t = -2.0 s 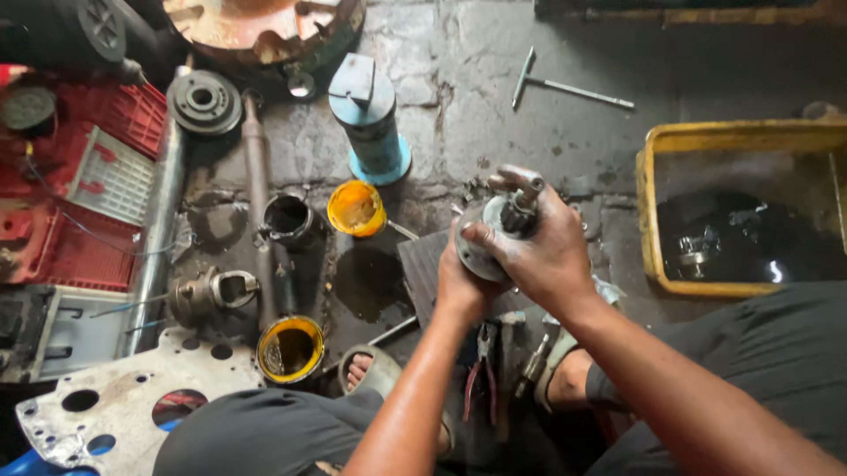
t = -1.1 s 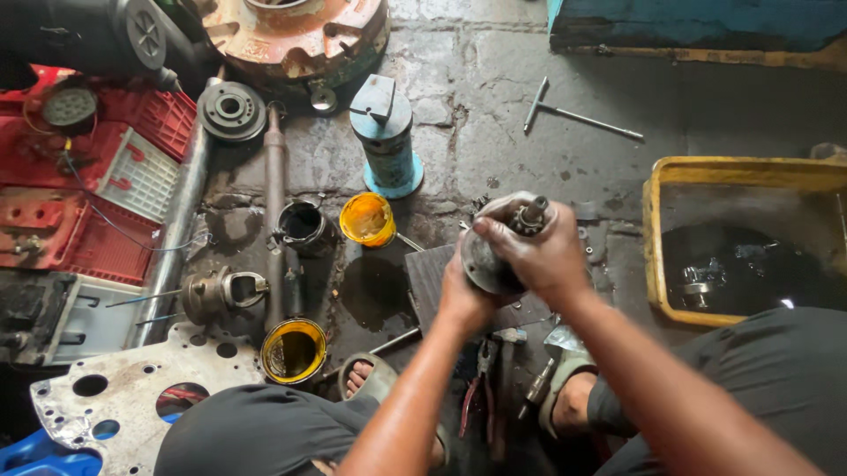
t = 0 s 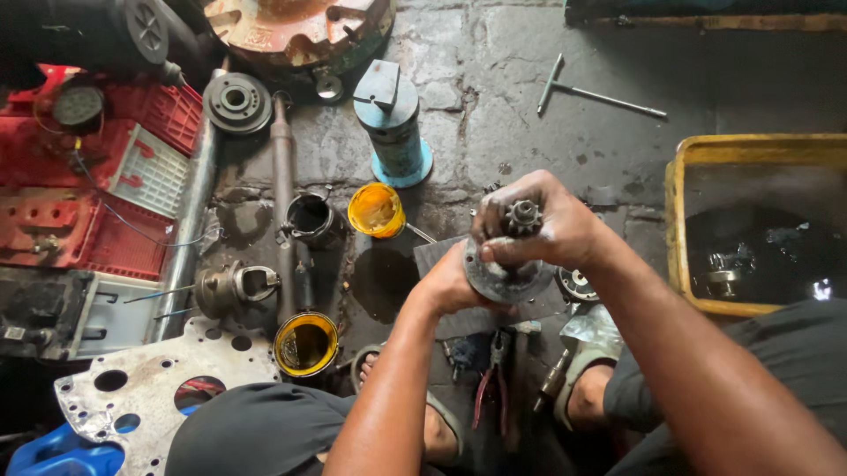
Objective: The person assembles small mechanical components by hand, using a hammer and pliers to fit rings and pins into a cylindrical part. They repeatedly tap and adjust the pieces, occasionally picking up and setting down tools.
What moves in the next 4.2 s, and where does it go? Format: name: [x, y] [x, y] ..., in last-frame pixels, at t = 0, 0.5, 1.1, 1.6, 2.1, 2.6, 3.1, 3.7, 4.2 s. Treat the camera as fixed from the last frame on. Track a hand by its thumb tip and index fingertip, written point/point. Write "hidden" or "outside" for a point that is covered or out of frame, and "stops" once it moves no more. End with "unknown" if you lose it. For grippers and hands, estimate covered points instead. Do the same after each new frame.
starter motor armature with pinion gear: [511, 254] [511, 242] [496, 258] [500, 244] [498, 244] [513, 240] [515, 235] [486, 238] [487, 224]
left hand: [510, 311]/[516, 257] [539, 291]/[514, 237] [504, 291]/[496, 245] [532, 267]/[489, 224] [529, 274]/[492, 238] [532, 272]/[506, 234] [534, 271]/[508, 224] [478, 241]/[473, 222] [532, 268]/[466, 222]
right hand: [484, 258]/[503, 246] [491, 204]/[496, 207] [472, 267]/[487, 254] [475, 219]/[486, 212] [474, 216]/[481, 216] [492, 209]/[501, 205] [490, 203]/[499, 199] [463, 203]/[473, 209] [464, 193]/[471, 191]

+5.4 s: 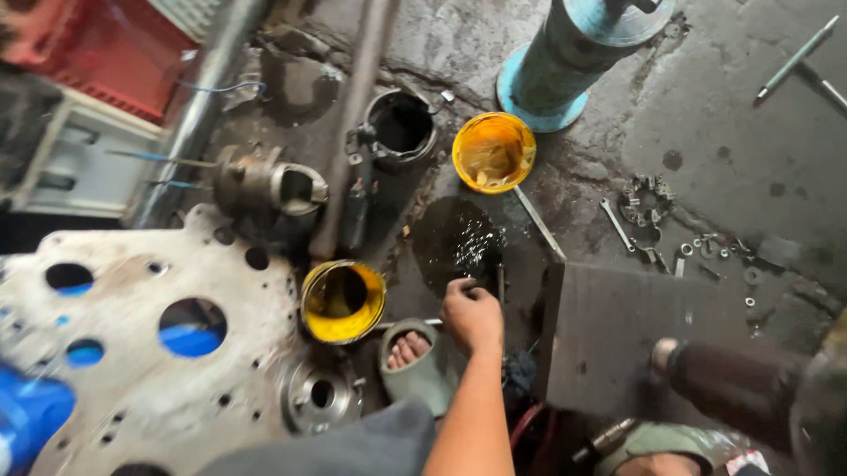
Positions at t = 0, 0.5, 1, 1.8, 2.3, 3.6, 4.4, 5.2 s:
starter motor armature with pinion gear: [761, 394] hidden hidden [713, 299] [829, 386] outside outside outside
small steel retaining ring: hidden hidden hidden [568, 258] outside outside hidden hidden
left hand: [472, 289]/[470, 283] [538, 279]/[548, 273] [515, 290]/[519, 290] [557, 272]/[573, 236] [795, 457]/outside outside outside outside
right hand: [770, 337]/[764, 327] [720, 356]/[726, 352] [708, 358]/[724, 360] [670, 270]/[689, 269] [762, 356]/[838, 283] [822, 344]/[827, 332] outside outside

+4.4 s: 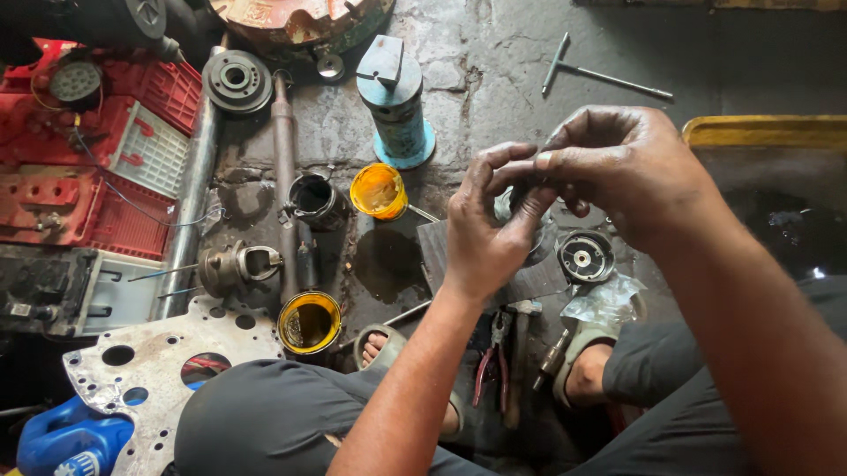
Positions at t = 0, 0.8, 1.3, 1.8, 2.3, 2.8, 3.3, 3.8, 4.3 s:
starter motor armature with pinion gear: [524, 218] [523, 219] [517, 229] [517, 222] [512, 211] [505, 199] [504, 187] [510, 190] [510, 192]
short brass bushing sleeve: hidden hidden hidden hidden [586, 256] [586, 240] [591, 152] [512, 129] [558, 114]
left hand: [550, 191]/[528, 154] [540, 185]/[528, 162] [523, 166]/[519, 156] [518, 153]/[527, 151] [496, 136]/[505, 136] [466, 133]/[476, 141] [473, 134]/[481, 140] [478, 136]/[485, 139] [488, 132]/[501, 140]
right hand: [545, 162]/[548, 160] [608, 98]/[570, 150] [464, 328]/[462, 312] [451, 308]/[445, 303] [606, 261]/[590, 236] [604, 247]/[582, 210] [612, 145]/[588, 146] [514, 151]/[515, 121] [566, 126]/[567, 102]

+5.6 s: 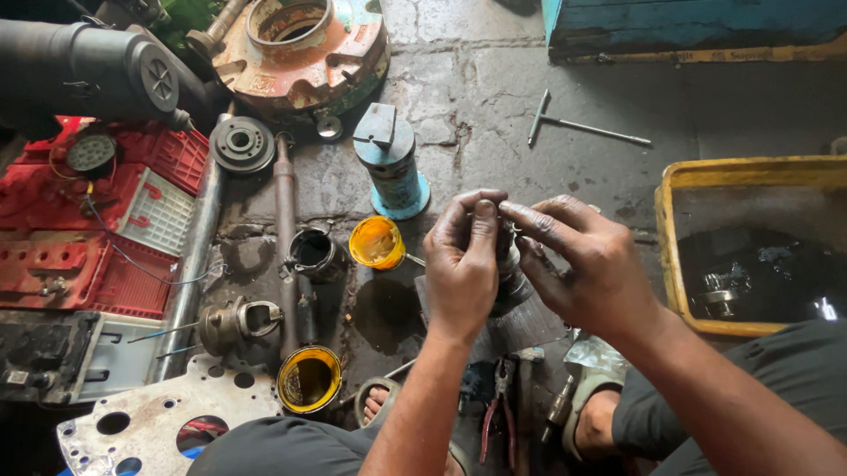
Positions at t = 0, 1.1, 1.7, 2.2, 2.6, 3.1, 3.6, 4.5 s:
starter motor armature with pinion gear: [508, 264] [522, 268] [523, 273] stops
short brass bushing sleeve: hidden [546, 187] [523, 208] [519, 210] [519, 211] [522, 210] [526, 209] [530, 206]
left hand: [488, 204]/[501, 199] [521, 225]/[517, 203] stops
right hand: [521, 248]/[505, 205] [552, 205]/[551, 174] [532, 212]/[525, 194] [530, 216]/[524, 194] [530, 216]/[522, 196] [527, 221]/[520, 201] [540, 216]/[531, 198] [543, 210]/[536, 200]

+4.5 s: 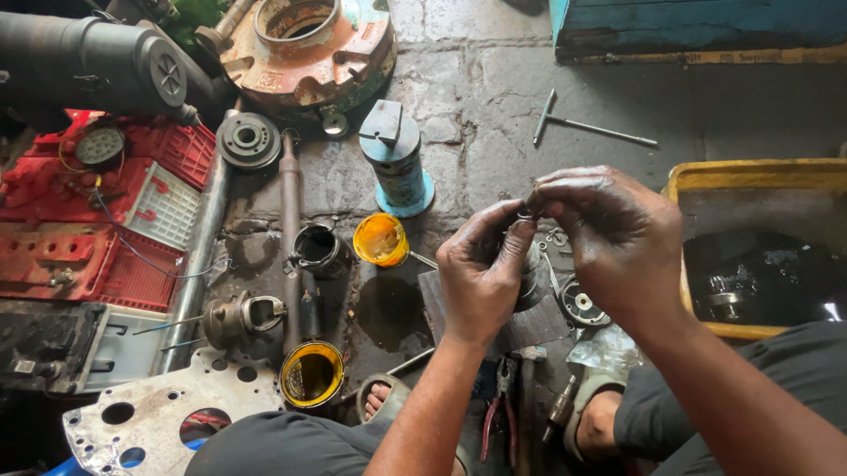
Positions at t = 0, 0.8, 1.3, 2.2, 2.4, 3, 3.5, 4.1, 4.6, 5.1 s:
wooden-handled hammer: [528, 398] [528, 398] [528, 398] [528, 398] [528, 398] [528, 398] [528, 398] [519, 402] [655, 232] [569, 205]
right hand: [548, 207]/[541, 196] [546, 218]/[529, 202] [547, 215]/[538, 200] [548, 214]/[534, 200] [548, 213]/[533, 200] [537, 220]/[528, 200] [588, 296]/[594, 301] [527, 358]/[533, 364] [677, 296]/[709, 195] [630, 292]/[600, 196]

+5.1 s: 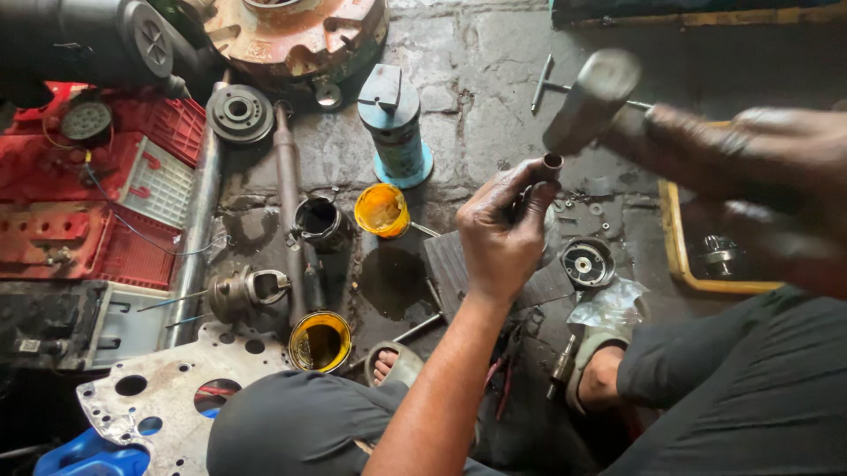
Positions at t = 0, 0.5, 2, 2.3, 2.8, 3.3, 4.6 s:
starter motor armature with pinion gear: [537, 222] [538, 221] [528, 199] stops
short brass bushing sleeve: [551, 165] [560, 169] [554, 152] [553, 155] [566, 142] [553, 154] [551, 152]
wooden-handled hammer: [619, 119] [645, 44] [604, 61] [597, 66] [619, 50] [599, 67] [573, 70]
right hand: [649, 230]/[622, 137] [614, 194]/[618, 100] [558, 164]/[580, 108] [556, 169]/[578, 108] [569, 151]/[595, 100] [555, 165]/[577, 101] [551, 184]/[574, 110]

